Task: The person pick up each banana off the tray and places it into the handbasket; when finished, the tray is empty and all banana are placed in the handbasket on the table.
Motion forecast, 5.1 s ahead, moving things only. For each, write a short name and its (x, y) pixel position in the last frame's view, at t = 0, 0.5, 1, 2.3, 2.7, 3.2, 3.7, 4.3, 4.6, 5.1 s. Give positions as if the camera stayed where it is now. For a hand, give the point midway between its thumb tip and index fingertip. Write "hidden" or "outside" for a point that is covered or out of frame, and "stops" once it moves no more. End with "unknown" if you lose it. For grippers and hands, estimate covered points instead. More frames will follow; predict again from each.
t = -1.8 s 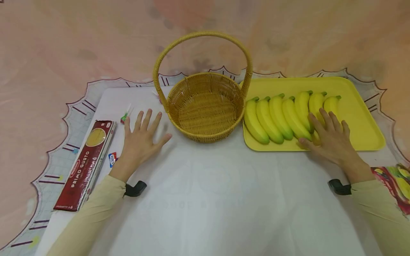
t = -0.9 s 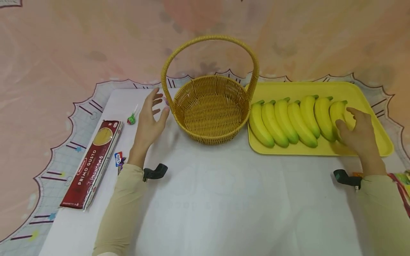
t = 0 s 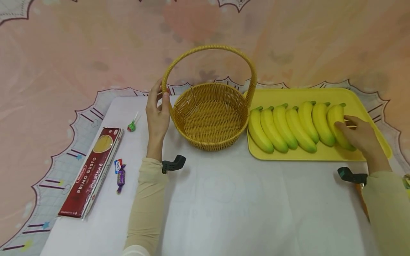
yellow banana: (338, 127) (311, 126) (270, 126) (203, 115) (196, 119) (190, 124) stops
right hand: (336, 118) (311, 120) (270, 126) (196, 105) (190, 114) (186, 116) (193, 106) (227, 109) (255, 107) (309, 105)

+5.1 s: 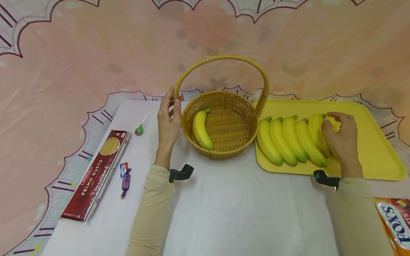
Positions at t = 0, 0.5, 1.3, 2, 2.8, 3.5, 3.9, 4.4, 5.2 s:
yellow banana: (333, 129) (334, 137) (332, 135) (309, 137) (269, 133) (233, 118) (223, 120) (215, 128) (211, 127)
right hand: (322, 118) (332, 124) (328, 122) (306, 127) (264, 123) (226, 104) (216, 109) (209, 116) (209, 110)

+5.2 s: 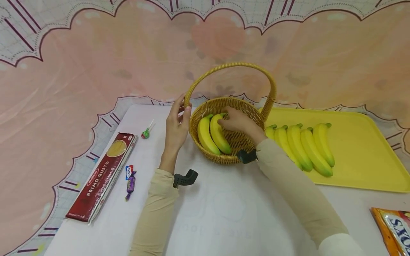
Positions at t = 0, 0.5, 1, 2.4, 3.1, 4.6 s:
yellow banana: (322, 144) (322, 144) (322, 144) (326, 142) (316, 145) (244, 129)
right hand: (216, 116) (242, 118) (281, 128) (327, 145) (317, 151) (245, 130)

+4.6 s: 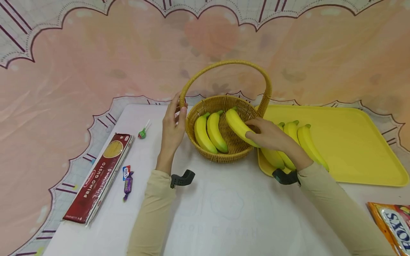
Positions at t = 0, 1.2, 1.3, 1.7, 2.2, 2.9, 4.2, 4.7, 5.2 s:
yellow banana: (240, 127) (225, 129) (223, 130) (228, 130) stops
yellow banana: (309, 147) (309, 147) (309, 147) (309, 147) (309, 147) (311, 146) (303, 145) (281, 145) (265, 142)
right hand: (241, 128) (226, 137) (224, 138) (224, 128) (246, 120) (300, 134) (298, 136) (277, 133) (260, 132)

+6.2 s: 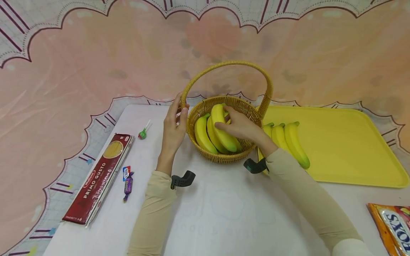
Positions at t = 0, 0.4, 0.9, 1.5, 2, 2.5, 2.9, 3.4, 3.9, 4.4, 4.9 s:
yellow banana: (221, 129) (207, 130) (198, 132) stops
yellow banana: (294, 144) (294, 144) (294, 144) (294, 144) (294, 144) (294, 144) (291, 145) (287, 143) (263, 149) (248, 146) (223, 130)
right hand: (215, 115) (201, 117) (193, 119) (207, 119) (231, 127) (276, 136) (290, 144) (289, 141) (267, 145) (248, 141) (221, 128)

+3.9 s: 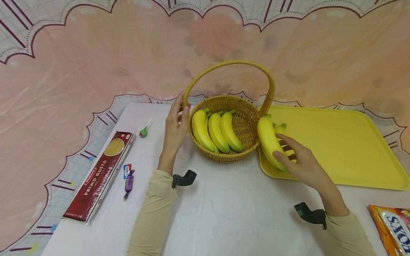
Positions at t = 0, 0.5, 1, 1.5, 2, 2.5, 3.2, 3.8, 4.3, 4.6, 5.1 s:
yellow banana: (270, 143) (252, 141) (226, 127) (213, 128) stops
yellow banana: (280, 131) (280, 131) (280, 131) (280, 131) (280, 131) (280, 131) (283, 146) (283, 144) (273, 143) (261, 134) (242, 127)
right hand: (270, 144) (250, 140) (223, 126) (210, 127) (219, 125) (264, 133) (281, 149) (284, 146) (273, 144) (261, 135) (242, 121)

